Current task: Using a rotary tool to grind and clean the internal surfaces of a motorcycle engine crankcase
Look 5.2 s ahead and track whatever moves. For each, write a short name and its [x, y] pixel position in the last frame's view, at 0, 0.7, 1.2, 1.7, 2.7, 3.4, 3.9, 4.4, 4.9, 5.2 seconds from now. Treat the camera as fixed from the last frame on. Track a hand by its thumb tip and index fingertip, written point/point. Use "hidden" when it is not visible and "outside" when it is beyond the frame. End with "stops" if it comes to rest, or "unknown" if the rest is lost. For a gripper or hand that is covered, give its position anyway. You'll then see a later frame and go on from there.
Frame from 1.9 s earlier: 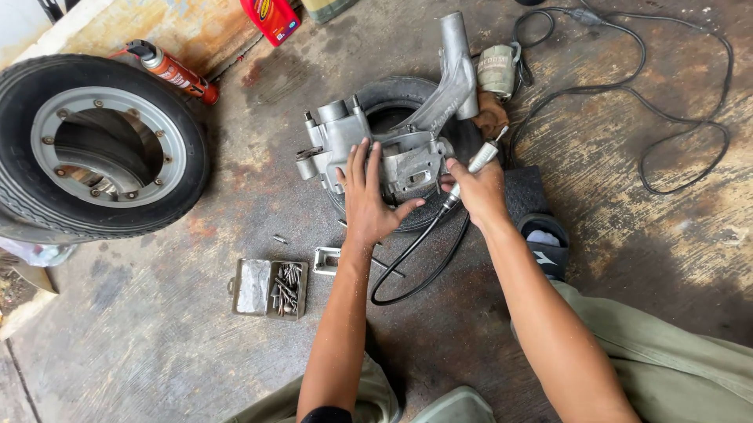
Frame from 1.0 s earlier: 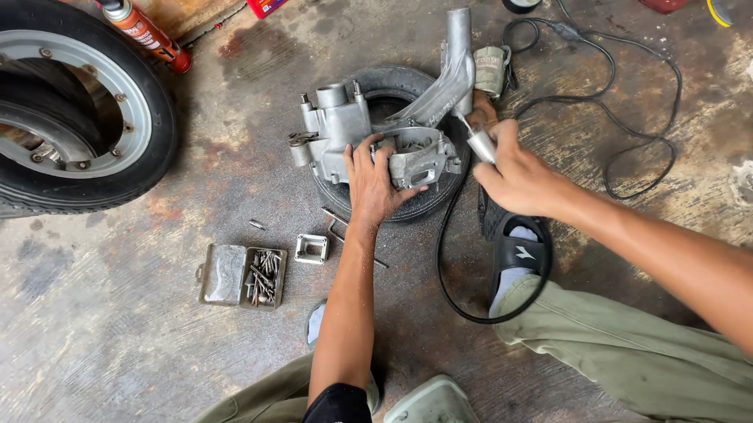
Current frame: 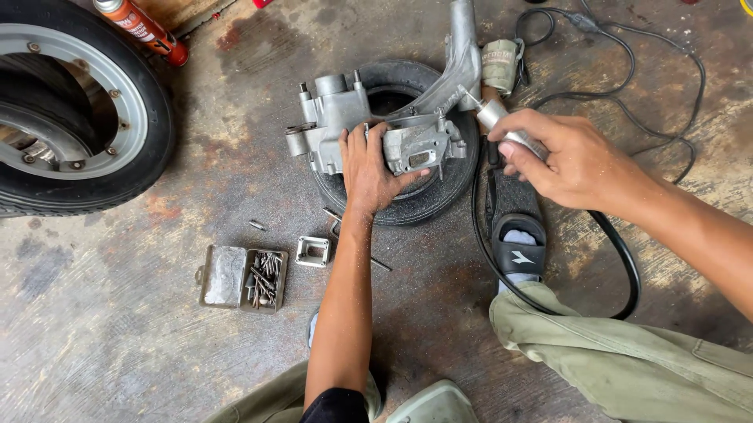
silver rotary tool handpiece with flexible shaft: [509, 129] [485, 200] [479, 203] [474, 200] stops
left hand: [429, 172]/[387, 128] [431, 194]/[400, 159] [432, 198]/[403, 161] [433, 196]/[404, 160] [430, 194]/[406, 159] stops
right hand: [508, 152]/[497, 137] [489, 206]/[477, 186] [481, 210]/[473, 192] [475, 205]/[469, 184] [475, 205]/[469, 180] [476, 207]/[470, 181] stops

